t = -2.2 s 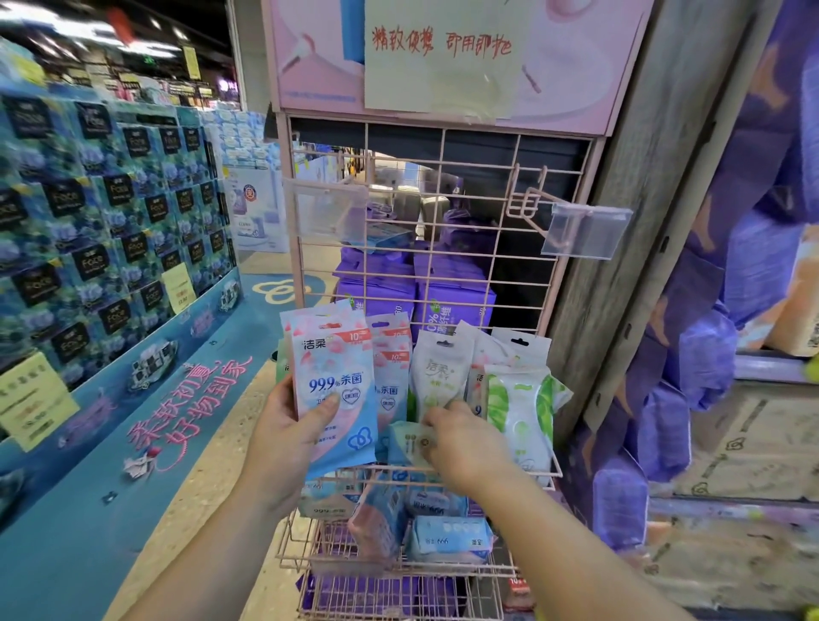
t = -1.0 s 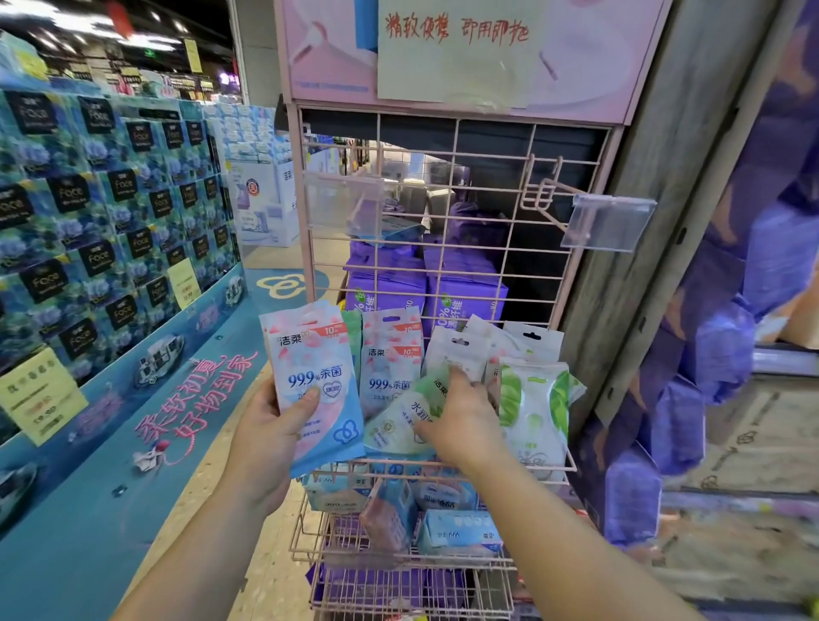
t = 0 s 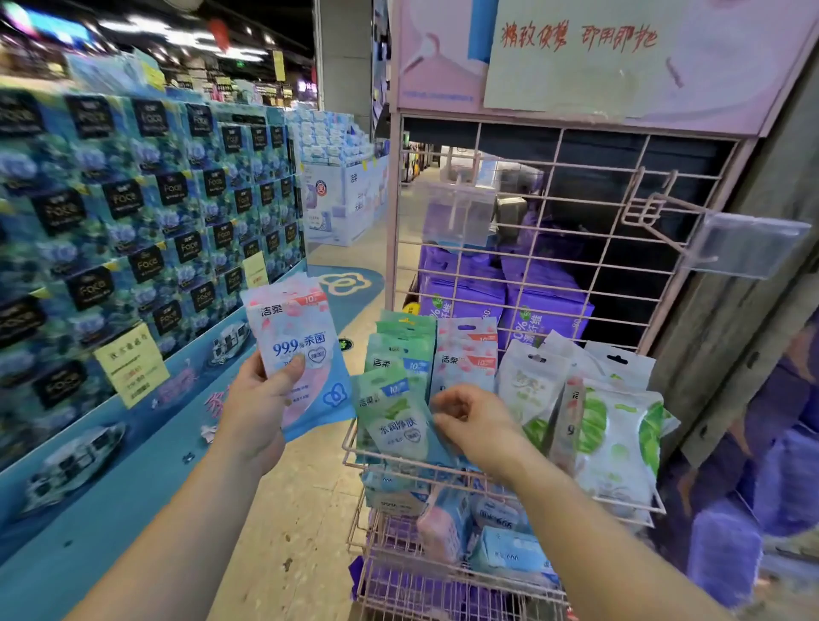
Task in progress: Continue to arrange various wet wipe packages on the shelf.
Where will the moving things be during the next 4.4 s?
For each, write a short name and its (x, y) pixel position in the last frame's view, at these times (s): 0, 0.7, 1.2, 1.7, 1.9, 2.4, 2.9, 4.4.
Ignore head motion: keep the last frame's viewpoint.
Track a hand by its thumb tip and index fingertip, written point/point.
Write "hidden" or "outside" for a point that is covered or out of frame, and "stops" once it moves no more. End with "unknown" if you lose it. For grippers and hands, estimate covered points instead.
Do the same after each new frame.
bunch of pink and blue wipe packs: (298, 357) (293, 350) (417, 360) (419, 385) (419, 399) (416, 403) (462, 401) (422, 417)
green and blue wipe pack: (398, 425) (390, 421) hidden hidden hidden hidden (415, 408) (415, 408)
white and green leaf wipe pack: (529, 391) (529, 391) (529, 391) (539, 394) (541, 393) (526, 403) (636, 426) (639, 461)
stack of pink and blue wipe packs: (465, 365) (465, 365) (465, 365) (465, 365) (465, 365) (465, 365) (465, 365) (493, 424)
left hand: (302, 355)/(303, 339) (297, 350)/(298, 336) (416, 370)/(415, 342) (436, 394)/(423, 368) (423, 407)/(425, 380) (430, 422)/(418, 385) (463, 408)/(458, 384) (445, 432)/(418, 394)
right hand: (434, 413)/(431, 407) (399, 434)/(423, 451) (502, 358)/(487, 354) (523, 404)/(526, 397) (514, 398)/(517, 384) (512, 401)/(555, 382) (632, 434)/(637, 411) (484, 430)/(519, 414)

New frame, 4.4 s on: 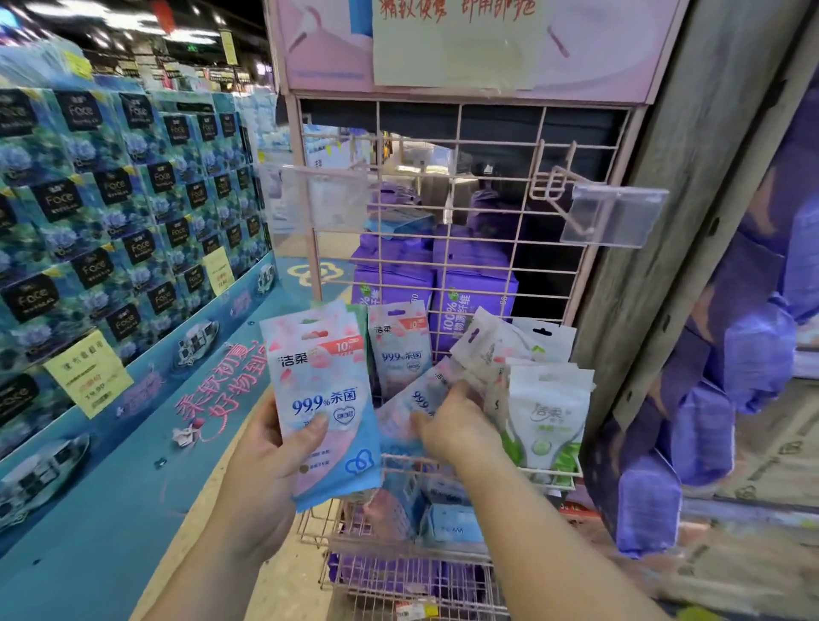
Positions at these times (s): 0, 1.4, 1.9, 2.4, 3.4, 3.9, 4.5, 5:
bunch of pink and blue wipe packs: (322, 408) (266, 382) (332, 382) (426, 383) (449, 395) (452, 389) (457, 382) (457, 382)
white and green leaf wipe pack: (546, 423) (546, 423) (546, 423) (546, 423) (546, 423) (546, 423) (553, 427) (576, 423)
stack of pink and blue wipe packs: (416, 407) (422, 378) (428, 376) (423, 334) stops
single pink and blue wipe pack: (480, 352) (480, 352) (480, 352) (480, 352) (516, 341) (424, 391) (434, 399) (444, 400)
white and green leaf wipe pack: (531, 371) (531, 371) (531, 371) (531, 371) (531, 371) (531, 371) (531, 371) (535, 396)
left hand: (338, 422)/(325, 385) (287, 403)/(291, 374) (348, 402)/(341, 365) (436, 392)/(432, 375) (466, 385)/(434, 352) (416, 424)/(391, 379) (435, 442)/(413, 417) (558, 438)/(474, 345)
right hand: (415, 413)/(453, 394) (413, 369)/(428, 355) (440, 353)/(458, 339) (417, 388)/(429, 340) (499, 301)/(507, 306) (425, 345)/(418, 344) (524, 361)/(531, 342) (541, 375)/(535, 378)

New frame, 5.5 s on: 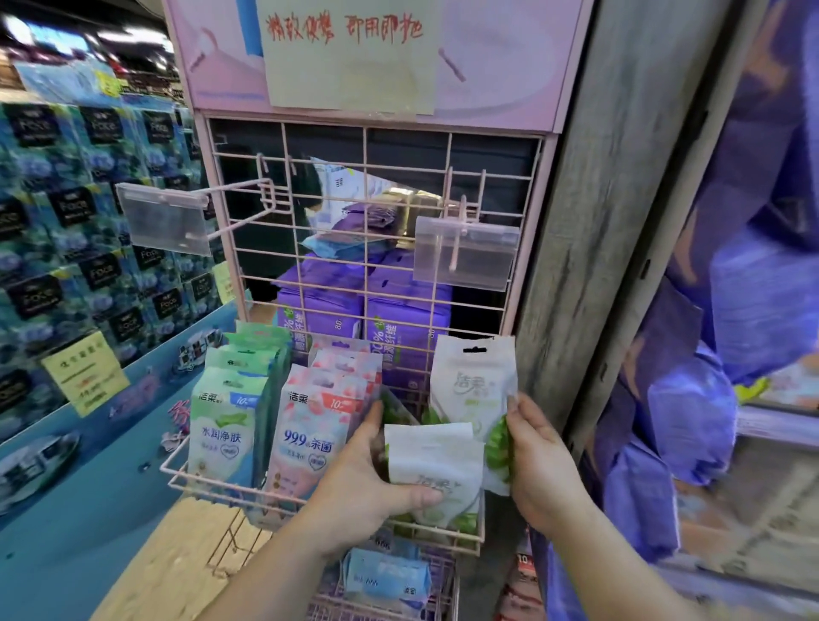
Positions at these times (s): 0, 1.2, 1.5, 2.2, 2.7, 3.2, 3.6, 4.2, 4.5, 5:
white and green leaf wipe pack: (435, 480) (416, 495) (423, 492) (437, 479) (415, 491) (415, 487) (417, 484) (427, 485) (437, 472) (429, 479)
white and green leaf wipe pack: (429, 435) (413, 464) (421, 454) (442, 428) (420, 450) (419, 436) (422, 432) (435, 438) (449, 417) (436, 416)
white and green leaf wipe pack: (472, 403) (400, 424) (414, 418) (435, 396) (421, 415) (417, 407) (418, 405) (432, 410) (451, 392) (440, 389)
white and green leaf wipe pack: (397, 410) (440, 436) (426, 387) (408, 380) (414, 384) (471, 360) (495, 436) (472, 386) (459, 369) (446, 369)
left hand: (432, 509)/(385, 403) (425, 526)/(412, 460) (418, 513)/(412, 450) (435, 494)/(431, 422) (418, 511)/(413, 442) (414, 499)/(403, 441) (418, 494)/(404, 436) (424, 501)/(421, 437) (438, 479)/(434, 407) (428, 475)/(422, 419)
right hand: (499, 399)/(478, 394) (436, 428)/(420, 423) (471, 438)/(448, 417) (465, 431)/(453, 422) (447, 437)/(440, 426) (504, 340)/(506, 344) (476, 428)/(480, 375) (501, 380)/(498, 378) (484, 400)/(473, 387) (475, 414)/(470, 419)

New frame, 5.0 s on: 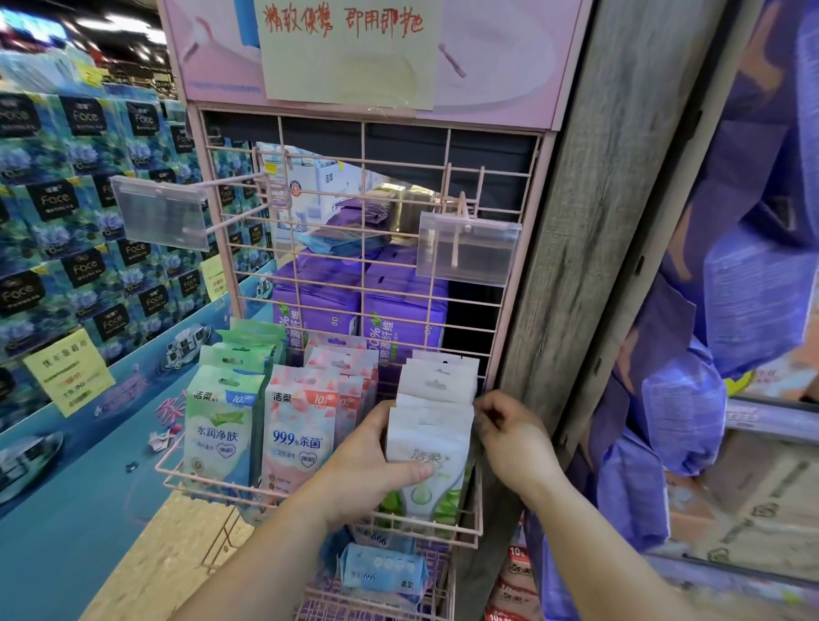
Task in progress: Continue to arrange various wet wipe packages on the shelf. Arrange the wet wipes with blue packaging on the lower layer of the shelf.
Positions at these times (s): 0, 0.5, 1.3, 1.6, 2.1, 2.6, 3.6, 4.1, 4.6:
bunch of pink and blue wipe packs: (307, 423) (307, 423) (307, 423) (307, 423) (332, 416) (350, 418) (348, 431) stops
white and green leaf wipe pack: (426, 474) (443, 460) (445, 457) (452, 465) stops
stack of pink and blue wipe packs: (343, 361) (343, 361) (343, 361) (343, 361) (342, 359) (360, 356) stops
single pink and blue wipe pack: (297, 442) (297, 442) (297, 442) (297, 442) (327, 433) (343, 437) (338, 453) stops
white and green leaf wipe pack: (433, 412) (452, 398) (457, 390) (466, 403) stops
white and green leaf wipe pack: (436, 385) (456, 377) (448, 374) stops
left hand: (426, 470)/(421, 415) (449, 459)/(412, 371) (380, 443)/(371, 389) (294, 452)/(291, 407) (344, 397)/(333, 386) (361, 442)/(360, 404) (232, 462)/(255, 391) (227, 466)/(242, 382) (188, 484)/(164, 453)
right hand: (472, 409)/(468, 415) (490, 402)/(477, 385) (438, 430)/(465, 389) (292, 458)/(372, 403) (294, 453)/(338, 403) (317, 455)/(372, 376) (229, 422)/(259, 390) (219, 433)/(257, 385) (285, 594)/(282, 573)

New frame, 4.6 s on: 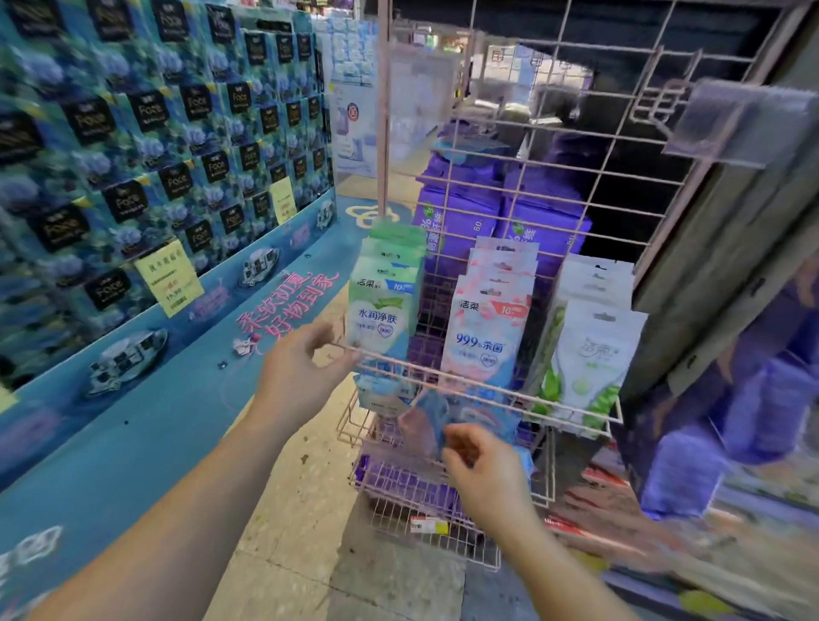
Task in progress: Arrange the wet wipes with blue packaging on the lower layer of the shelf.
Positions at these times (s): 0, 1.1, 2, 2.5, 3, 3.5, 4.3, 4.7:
small blue and pink wipe pack: (425, 423) (428, 413) (402, 421) (372, 418) (382, 421) (409, 443) stops
small blue wipe pack: (518, 461) (518, 461) (518, 461) (518, 461) (476, 448) (483, 453) stops
left hand: (359, 353)/(331, 328) (394, 416)/(401, 403) (387, 379)/(380, 349) (373, 395)/(372, 385) (441, 444)/(442, 411) (471, 462)/(465, 427) (482, 424)/(450, 387) (478, 410)/(446, 397)
right hand: (440, 448)/(434, 433) (415, 415)/(458, 398) (410, 437)/(446, 398) (402, 412)/(424, 399) (494, 417)/(506, 420) (505, 420)/(510, 408) (476, 431)/(494, 422) (497, 414)/(502, 410)

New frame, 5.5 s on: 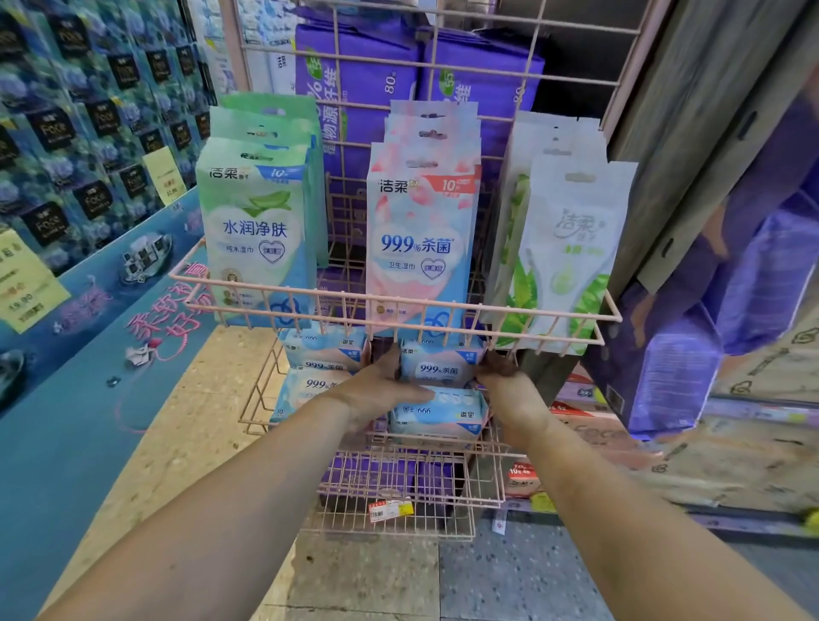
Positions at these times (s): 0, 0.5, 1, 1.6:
small blue and pink wipe pack: (311, 394) (311, 394) (311, 394) (307, 413)
left hand: (432, 396)/(416, 354) (424, 379)/(399, 366) (401, 388)/(407, 364) (324, 401)/(318, 379)
right hand: (472, 372)/(456, 360) (464, 378)/(466, 381) (461, 383)/(474, 361) (450, 398)/(478, 345)

